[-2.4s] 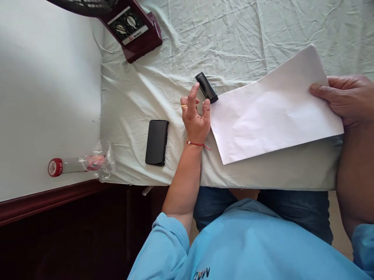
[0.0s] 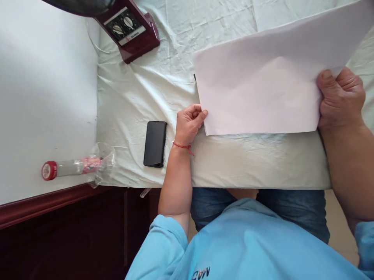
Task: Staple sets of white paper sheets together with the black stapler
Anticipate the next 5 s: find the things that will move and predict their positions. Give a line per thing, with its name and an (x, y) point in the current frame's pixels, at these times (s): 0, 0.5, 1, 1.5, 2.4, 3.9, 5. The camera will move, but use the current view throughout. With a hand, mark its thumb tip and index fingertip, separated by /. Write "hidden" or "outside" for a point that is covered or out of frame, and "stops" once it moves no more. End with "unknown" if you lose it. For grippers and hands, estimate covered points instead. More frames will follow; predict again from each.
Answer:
stack of white paper sheets: (266, 82) (262, 91) (259, 98) (255, 101) (257, 97) (249, 101) (256, 81)
left hand: (211, 109)/(207, 114) (208, 106)/(195, 119) (203, 103)/(199, 116) (204, 104)/(203, 113) (193, 100)/(189, 103) (195, 101)/(193, 108) (206, 115)/(201, 110)
right hand: (320, 79)/(310, 70) (308, 86)/(307, 69) (302, 87)/(299, 83) (298, 87)/(299, 82) (300, 87)/(300, 75) (292, 96)/(291, 85) (292, 109)/(301, 79)

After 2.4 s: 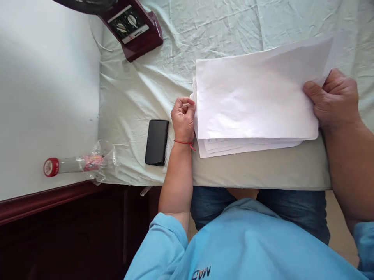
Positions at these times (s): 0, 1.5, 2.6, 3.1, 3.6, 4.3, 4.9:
stack of white paper sheets: (260, 97) (252, 101) (260, 81) (262, 87) (264, 93) (259, 82) (263, 97)
left hand: (196, 99)/(191, 102) (198, 100)/(196, 107) (209, 114)/(203, 109) unknown
right hand: (303, 88)/(304, 76) (295, 96)/(294, 86) (295, 109)/(304, 79) unknown

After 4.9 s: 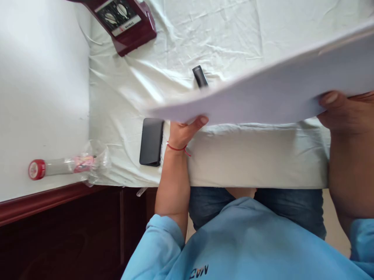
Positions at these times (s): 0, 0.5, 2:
stack of white paper sheets: (263, 95) (267, 96) (270, 116)
left hand: (206, 119)/(205, 119) (207, 104)/(211, 109) (206, 101)/(203, 89)
right hand: (313, 105)/(328, 53) (305, 83)/(308, 82) (302, 89)/(306, 90)

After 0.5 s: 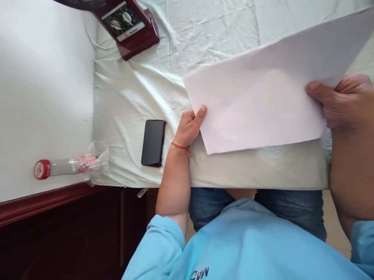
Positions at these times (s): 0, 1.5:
stack of white paper sheets: (266, 97) (269, 117)
left hand: (207, 106)/(212, 111) (206, 103)/(204, 91)

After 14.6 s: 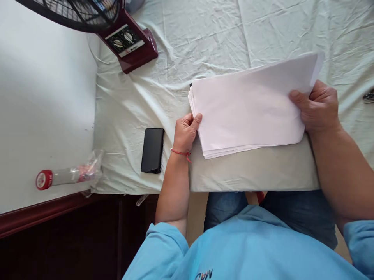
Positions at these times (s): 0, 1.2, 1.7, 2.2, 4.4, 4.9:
stack of white paper sheets: (252, 107) (257, 89) (257, 86) (256, 90) (251, 93) (262, 96)
right hand: (288, 95)/(291, 86) (301, 88)/(302, 80) (303, 86)/(304, 81) (299, 90)/(299, 82) (286, 110)/(297, 88) (281, 116)/(286, 96)

